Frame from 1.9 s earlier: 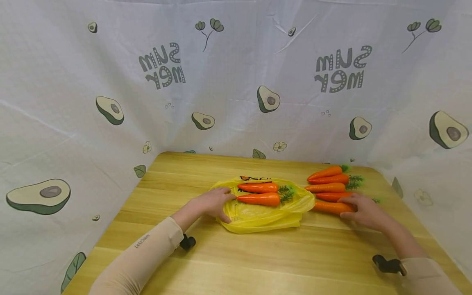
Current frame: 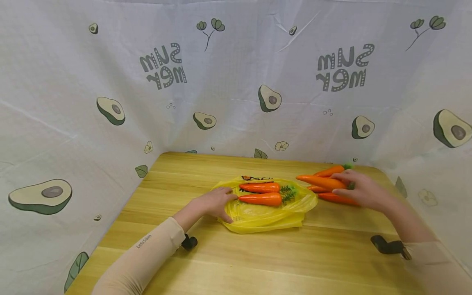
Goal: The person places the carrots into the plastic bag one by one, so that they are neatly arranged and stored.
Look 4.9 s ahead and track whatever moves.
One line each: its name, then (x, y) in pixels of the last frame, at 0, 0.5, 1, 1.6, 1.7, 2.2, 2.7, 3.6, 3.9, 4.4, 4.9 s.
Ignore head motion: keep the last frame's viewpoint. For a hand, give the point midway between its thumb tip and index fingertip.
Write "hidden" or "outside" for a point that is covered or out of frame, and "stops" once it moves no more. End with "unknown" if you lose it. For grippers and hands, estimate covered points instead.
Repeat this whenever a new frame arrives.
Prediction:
light orange carrot: (325, 183) (311, 180) (293, 179) (271, 180) (268, 182) (261, 195) (259, 203) stops
right hand: (340, 187) (327, 184) (310, 182) (288, 183) (285, 185) (278, 196) (276, 204) stops

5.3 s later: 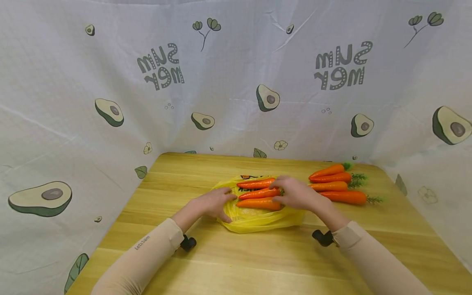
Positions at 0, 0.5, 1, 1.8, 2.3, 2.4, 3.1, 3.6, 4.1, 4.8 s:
right hand: (280, 197) (294, 187) (311, 181) (335, 182) (349, 185) (351, 186) (358, 192) (361, 198) (363, 200) (362, 202)

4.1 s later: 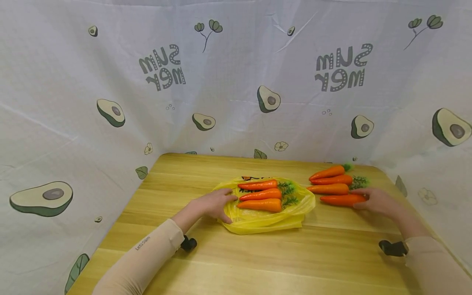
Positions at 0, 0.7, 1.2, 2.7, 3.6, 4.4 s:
red-orange carrot: (344, 200) (343, 202) (345, 203) (340, 191) (326, 188) (309, 188)
right hand: (363, 201) (363, 203) (363, 205) (358, 192) (340, 188) (323, 190)

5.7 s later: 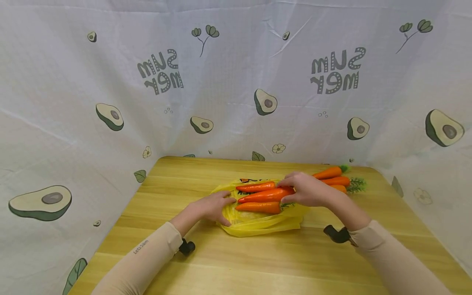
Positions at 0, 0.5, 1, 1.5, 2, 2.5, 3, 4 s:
red-orange carrot: (270, 195) (260, 201) (257, 207) (258, 210) (260, 215) stops
right hand: (288, 197) (277, 202) (274, 208) (275, 211) (277, 216) (280, 215) (280, 216) (305, 189)

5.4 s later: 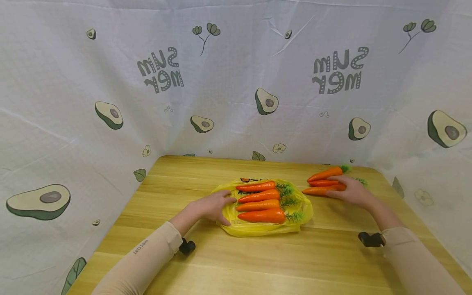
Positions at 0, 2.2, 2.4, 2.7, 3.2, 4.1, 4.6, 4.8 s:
orange carrot: (324, 191) (327, 193) (327, 193) (327, 193) (327, 192) (318, 184) (310, 182) (306, 181)
right hand: (335, 187) (262, 222) unknown

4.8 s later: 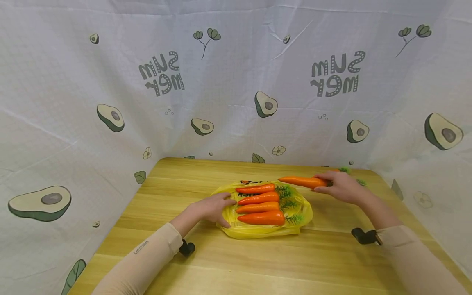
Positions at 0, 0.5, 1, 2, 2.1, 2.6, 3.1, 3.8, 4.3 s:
orange carrot: (305, 182) (292, 183) (278, 183) (261, 188) stops
right hand: (324, 184) (310, 185) (297, 185) (281, 188) (280, 189) (279, 188) (277, 187) stops

